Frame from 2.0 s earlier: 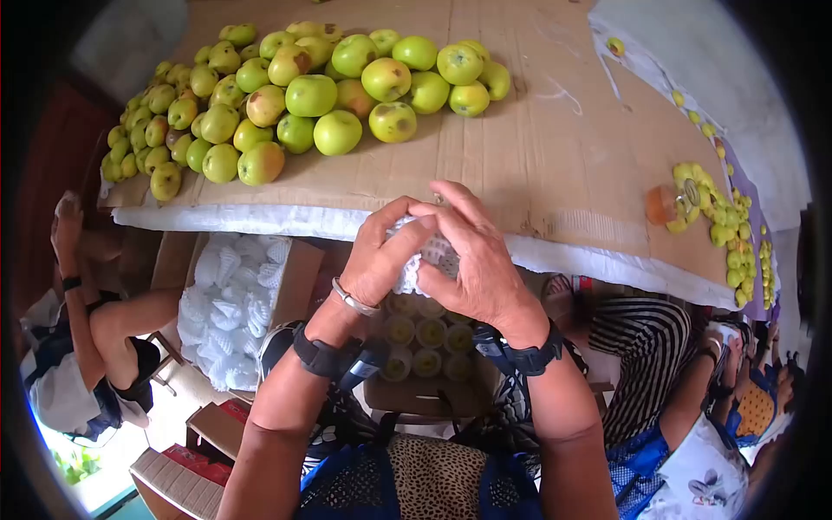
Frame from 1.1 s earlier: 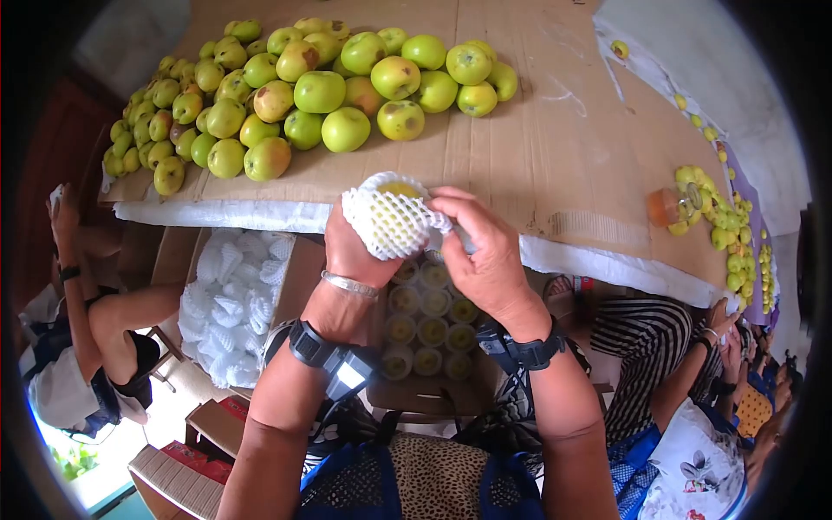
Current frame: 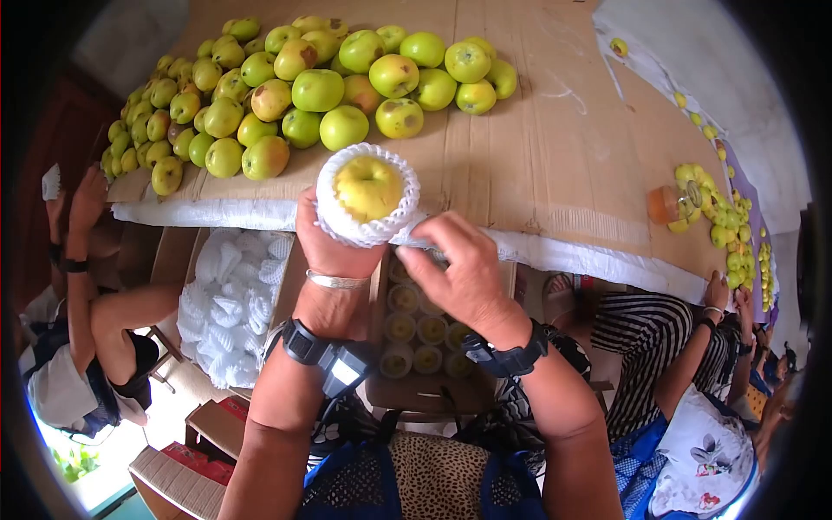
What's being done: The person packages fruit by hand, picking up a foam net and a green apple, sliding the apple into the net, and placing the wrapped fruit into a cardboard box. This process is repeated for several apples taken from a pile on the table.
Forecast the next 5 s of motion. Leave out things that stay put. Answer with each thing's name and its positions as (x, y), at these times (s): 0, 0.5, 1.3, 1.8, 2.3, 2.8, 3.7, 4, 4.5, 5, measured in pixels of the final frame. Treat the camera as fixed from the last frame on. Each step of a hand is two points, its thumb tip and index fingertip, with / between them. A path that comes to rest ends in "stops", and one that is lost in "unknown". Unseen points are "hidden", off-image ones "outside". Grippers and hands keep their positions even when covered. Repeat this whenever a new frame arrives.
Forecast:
yellow-green apple in white foam net: (368, 192) (392, 205) (428, 213) (443, 226) (442, 212) (436, 201) (425, 220) (426, 213) (396, 204) (412, 222)
left hand: (308, 186)/(352, 151) (337, 194)/(383, 171) (441, 219)/(420, 181) (463, 259)/(418, 174) (449, 234)/(436, 182) (430, 202)/(428, 177) (402, 185)/(420, 184) (396, 179)/(424, 172) (346, 175)/(393, 167) (374, 199)/(406, 200)
right hand: (410, 253)/(423, 239) (395, 268)/(443, 178) (413, 252)/(452, 160) (456, 205)/(445, 193) (487, 182)/(489, 157) (456, 199)/(448, 191) (434, 210)/(443, 204) (397, 237)/(426, 175) (436, 210)/(451, 163) (425, 229)/(426, 220)

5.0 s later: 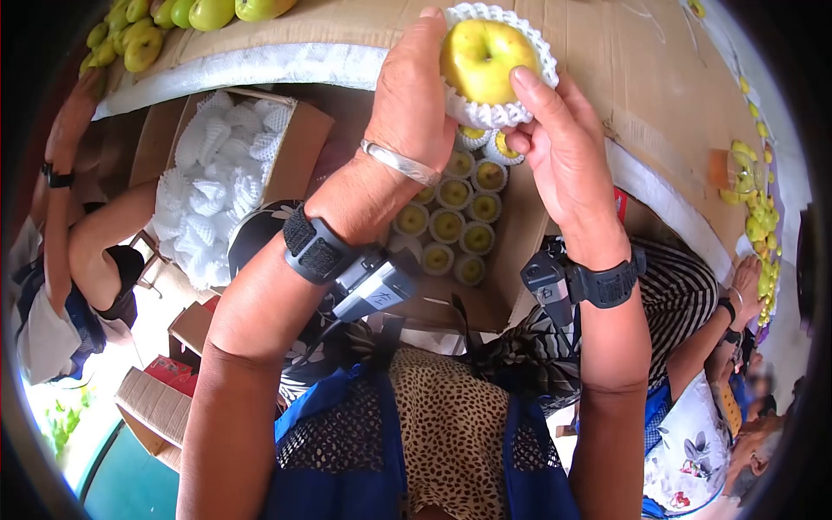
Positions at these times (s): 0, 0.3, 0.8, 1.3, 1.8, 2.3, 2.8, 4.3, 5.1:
yellow-green apple in white foam net: (491, 62) (521, 136) (430, 168) (431, 164) (425, 155) stops
left hand: (438, 18)/(482, 36) (446, 38)/(469, 47) (305, 7)/outside (313, 24)/(357, 9) (325, 20)/(366, 12) (350, 12)/(389, 17) (361, 14)/(399, 20) (159, 60)/(180, 41) (228, 273)/(219, 255)
right hand: (522, 70)/(505, 70) (540, 147)/(513, 126) (431, 177)/(428, 169) (436, 165)/(426, 164) (427, 151)/(420, 150) (424, 150)/(425, 152) (424, 153)/(429, 151) (589, 123)/(569, 118) (694, 87)/(669, 74)

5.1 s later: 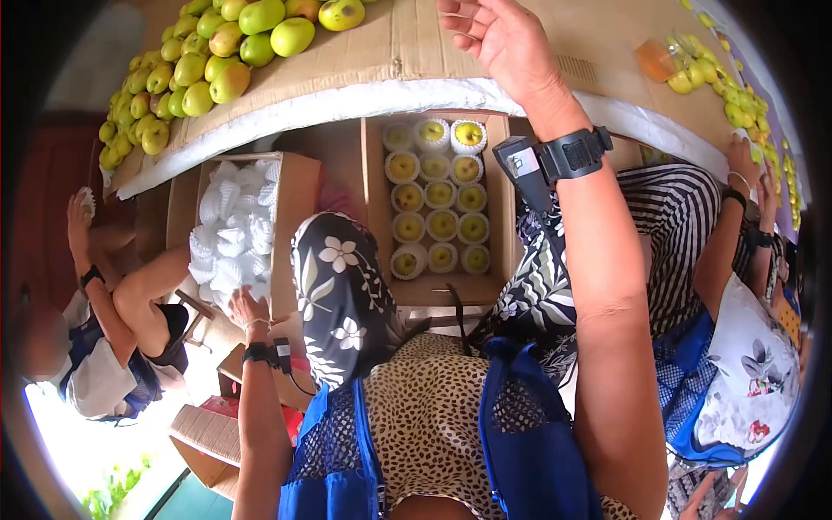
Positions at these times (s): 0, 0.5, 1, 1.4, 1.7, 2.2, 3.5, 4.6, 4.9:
white foam net sleeve: hidden hidden hidden hidden (235, 231) (203, 209) (340, 42) (330, 44) (354, 51)
left hand: (256, 299)/(247, 285) (234, 299)/(231, 296) (260, 265)/(251, 247) (269, 240)/(256, 230) (249, 239)/(237, 241) (209, 227)/(199, 225) (346, 45)/(369, 43) (298, 41)/(292, 22) (328, 47)/(333, 31)
right hand: outside outside/(430, 4) (425, 4)/(401, 17) (411, 7)/(389, 22) (400, 14)/(377, 30) (388, 20)/(370, 34) (375, 39)/(365, 34) (355, 48)/(370, 19) (357, 30)/(369, 27)

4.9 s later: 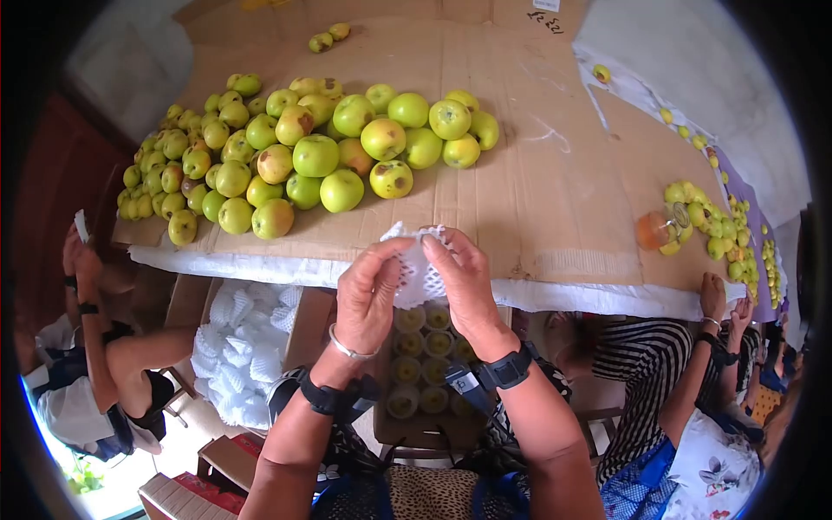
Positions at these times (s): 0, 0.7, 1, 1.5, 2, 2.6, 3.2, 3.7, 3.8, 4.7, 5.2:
white foam net sleeve: (415, 266) (439, 231) (462, 235) (433, 258) (429, 256) (424, 273) (429, 292) (431, 270) (366, 242) (421, 277) (393, 249)
left hand: (394, 260)/(400, 242) (410, 272)/(381, 227) (416, 286)/(421, 247) (393, 255)/(409, 239) (367, 250)/(363, 240) (412, 292)/(401, 238) (421, 304)/(422, 272) (424, 301)/(432, 287) (401, 263)/(416, 254) (443, 309)/(417, 239) (408, 282)/(409, 262)
right hand: (421, 245)/(427, 233) (478, 219)/(483, 217) (493, 213)/(479, 216) (461, 230)/(456, 235) (466, 227)/(473, 225) (467, 248)/(466, 222) (436, 275)/(430, 258) (497, 223)/(495, 217) (464, 252)/(464, 229) (424, 272)/(428, 254) (476, 248)/(482, 202)

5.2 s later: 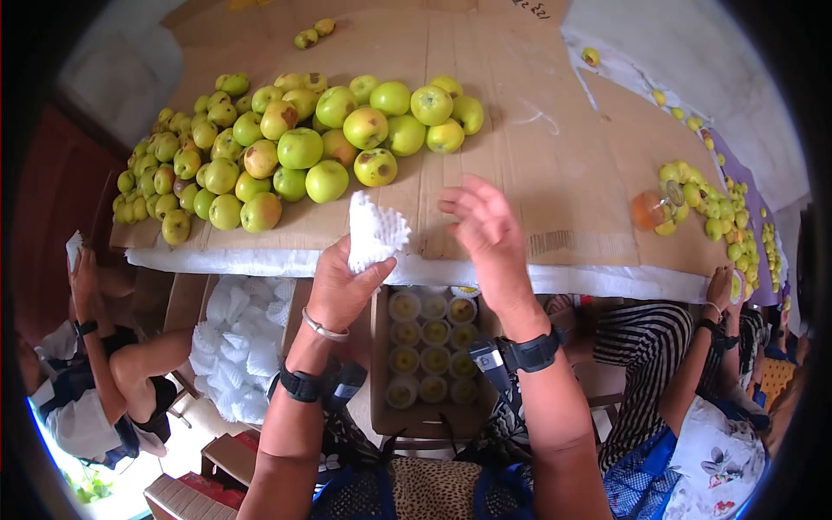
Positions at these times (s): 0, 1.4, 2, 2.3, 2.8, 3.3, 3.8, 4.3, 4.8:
white foam net sleeve: (374, 234) (308, 218) (283, 217) (322, 219) (358, 218) (426, 235) (445, 239) (424, 223) (407, 220)
green apple: (430, 104) (420, 103) (462, 99) (442, 247) (432, 238) (496, 243) (492, 235) (443, 254) (452, 248)
left hand: (391, 267)/(391, 246) (309, 253)/(316, 234) (297, 250)/(280, 247) (317, 262)/(304, 257) (330, 254)/(328, 236) (385, 257)/(394, 239) (430, 270)/(431, 241) (417, 262)/(412, 246) (424, 258)/(417, 239)
right hand: (452, 227)/(461, 182) (409, 117)/(446, 86) (446, 108)/(464, 81) (477, 254)/(414, 227) (453, 243)/(431, 221) (536, 244)/(483, 221) (516, 248)/(484, 217) (439, 286)/(453, 225) (433, 272)/(469, 212)

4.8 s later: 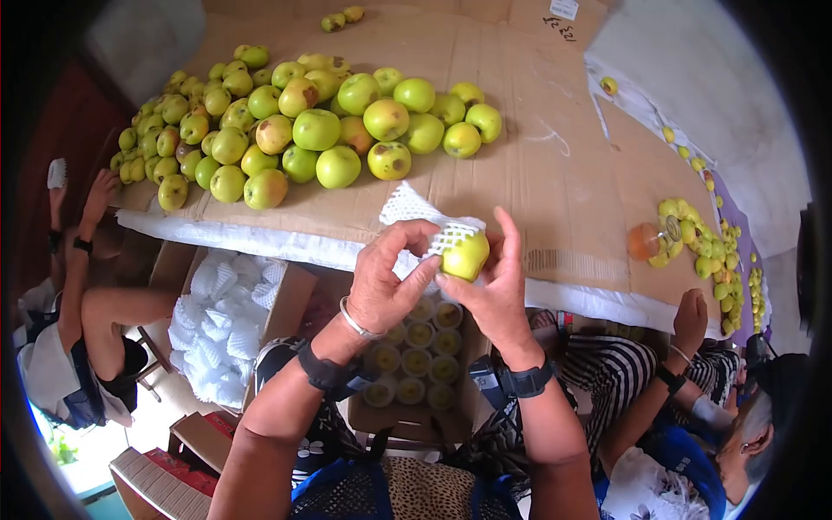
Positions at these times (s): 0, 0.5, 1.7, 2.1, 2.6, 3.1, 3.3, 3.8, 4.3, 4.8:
white foam net sleeve: (424, 218) (450, 221) (438, 211) (418, 213) (451, 220) (448, 223) (442, 231) (424, 268) (412, 269) (414, 269)
green apple: (463, 252) (470, 243) (431, 244) (407, 224) (448, 242) (454, 229) (453, 240) (423, 262) (410, 259) (414, 262)
left hand: (436, 259)/(432, 238) (448, 287)/(441, 253) (429, 258)/(415, 208) (416, 244)/(394, 194) (427, 262)/(423, 216) (432, 274)/(438, 258) (444, 288)/(448, 275) (379, 215)/(403, 200) (371, 223)/(406, 219) (378, 227)/(413, 220)
right hand: (443, 273)/(483, 219) (435, 261)/(491, 213) (470, 240)/(468, 231) (433, 264)/(452, 228) (443, 257)/(476, 214) (456, 246)/(474, 212) (446, 249)/(460, 215) (421, 272)/(427, 230) (410, 281)/(458, 214) (424, 296)/(443, 246)

